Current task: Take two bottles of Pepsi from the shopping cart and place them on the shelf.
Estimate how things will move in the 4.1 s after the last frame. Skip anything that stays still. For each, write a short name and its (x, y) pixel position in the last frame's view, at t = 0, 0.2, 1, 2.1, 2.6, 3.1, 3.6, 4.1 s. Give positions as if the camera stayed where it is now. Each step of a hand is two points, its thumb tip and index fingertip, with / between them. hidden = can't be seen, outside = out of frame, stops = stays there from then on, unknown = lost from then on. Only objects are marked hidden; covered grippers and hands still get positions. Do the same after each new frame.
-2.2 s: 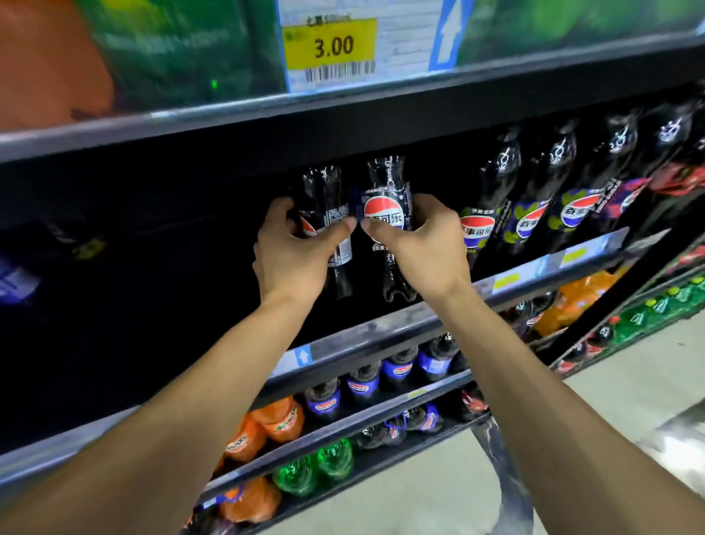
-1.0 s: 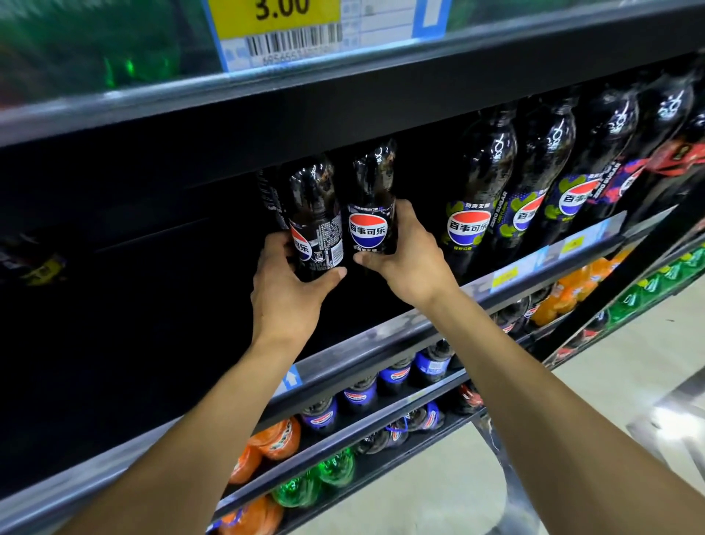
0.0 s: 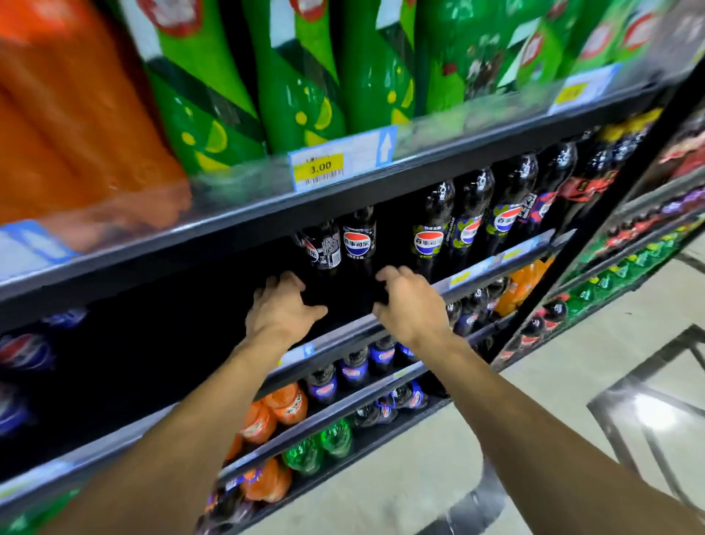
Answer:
left hand: (325, 309)/(301, 288) (306, 373)/(293, 330) outside unknown
right hand: (378, 306)/(382, 276) (385, 360)/(391, 327) outside unknown

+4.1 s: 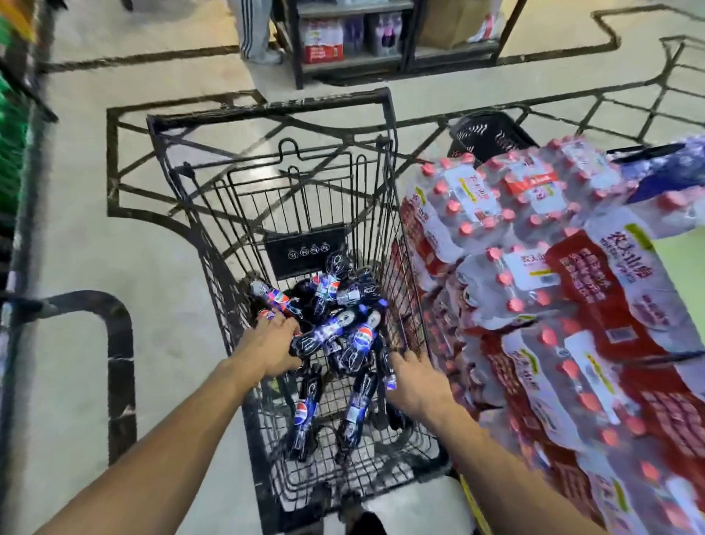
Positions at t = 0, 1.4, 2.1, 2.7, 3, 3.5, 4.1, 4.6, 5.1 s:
blue-cap Pepsi bottle with picture label: (322, 334) (331, 337) (246, 288) outside hidden hidden hidden hidden hidden
blue-cap Pepsi bottle: (360, 342) (367, 336) (323, 265) outside outside hidden hidden hidden outside
left hand: (301, 361)/(295, 326) (335, 356)/(321, 330) (269, 315)/(233, 283) outside unknown
right hand: (388, 392)/(394, 360) (349, 341)/(371, 341) (303, 290)/(329, 271) outside outside unknown

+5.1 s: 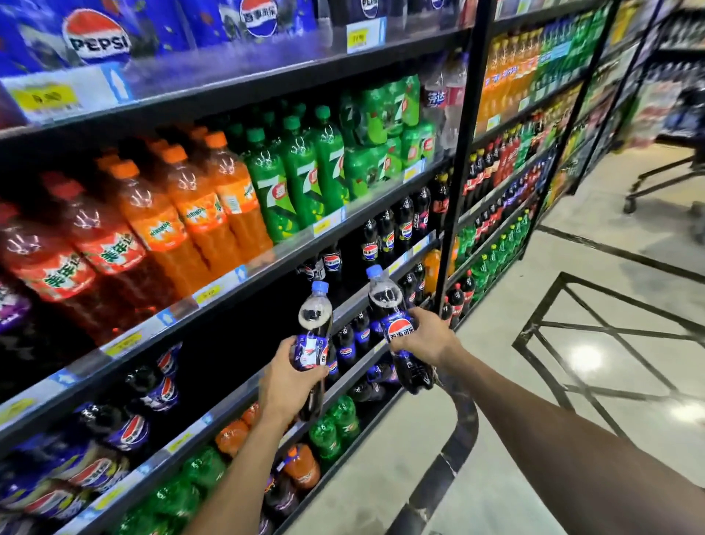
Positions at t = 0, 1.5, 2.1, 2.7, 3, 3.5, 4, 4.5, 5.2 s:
blue-cap Pepsi bottle with picture label: (312, 349) (323, 273) (326, 273) stops
blue-cap Pepsi bottle: (398, 328) (346, 258) (348, 263) stops
left hand: (331, 373)/(307, 342) (333, 280)/(309, 270) (338, 281)/(312, 271) (340, 283)/(316, 274) (331, 305)/(321, 295) (340, 353)/(326, 332) (314, 467)/(298, 421) outside outside
right hand: (387, 350)/(402, 321) (341, 268)/(343, 248) (342, 277)/(346, 255) (345, 279)/(348, 260) (360, 285)/(357, 274) (376, 336)/(364, 316) (384, 438)/(384, 410) outside outside

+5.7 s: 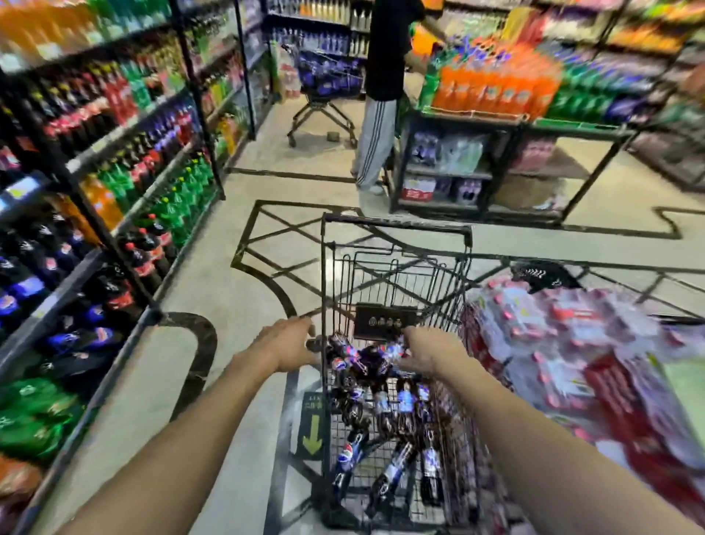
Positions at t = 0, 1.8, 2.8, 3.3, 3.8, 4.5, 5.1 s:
black-cap Pepsi bottle with blue label: (348, 457) (356, 451) (287, 433) outside outside outside outside
black-cap Pepsi bottle with blue label: (391, 474) (395, 494) (387, 398) (291, 421) (126, 457) (5, 368) outside
left hand: (323, 360)/(313, 334) (358, 462)/(347, 442) (306, 446)/(272, 421) outside outside outside outside
right hand: (392, 362)/(409, 343) (410, 475)/(386, 463) (402, 407)/(393, 390) (296, 458)/(302, 431) (111, 490)/(132, 477) outside outside

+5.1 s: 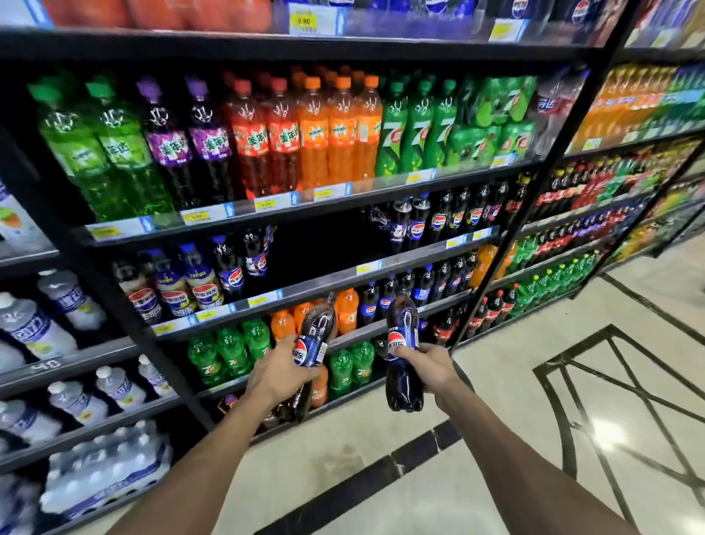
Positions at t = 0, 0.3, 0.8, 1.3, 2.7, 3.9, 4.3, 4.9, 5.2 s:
black-cap Pepsi bottle with blue label: (308, 353) (322, 324) (355, 275) (349, 242) (328, 228) (328, 215) hidden hidden hidden
black-cap Pepsi bottle with blue label: (403, 349) (400, 318) (411, 266) (392, 229) (352, 220) (345, 212) hidden hidden hidden
left hand: (325, 370)/(303, 343) (336, 346)/(315, 319) (361, 303)/(342, 288) (358, 256)/(334, 250) (337, 240)/(326, 226) (340, 217)/(322, 212) (333, 248)/(323, 236) (347, 283)/(343, 265) (335, 312)/(330, 288)
right hand: (392, 354)/(399, 356) (392, 338)/(398, 340) (390, 296)/(404, 301) (374, 253)/(386, 254) (343, 233)/(355, 222) (343, 219)/(354, 205) (348, 240)/(349, 232) (380, 279)/(380, 267) (381, 317)/(383, 300)

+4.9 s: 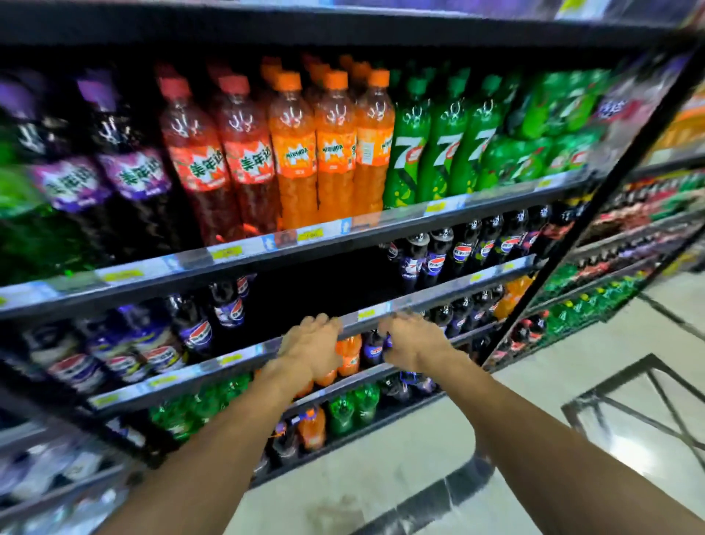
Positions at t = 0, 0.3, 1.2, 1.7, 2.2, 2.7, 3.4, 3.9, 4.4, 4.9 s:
left hand: (341, 355)/(337, 326) (319, 411)/(315, 368) outside outside unknown
right hand: (385, 351)/(386, 329) (385, 421)/(389, 390) outside outside unknown

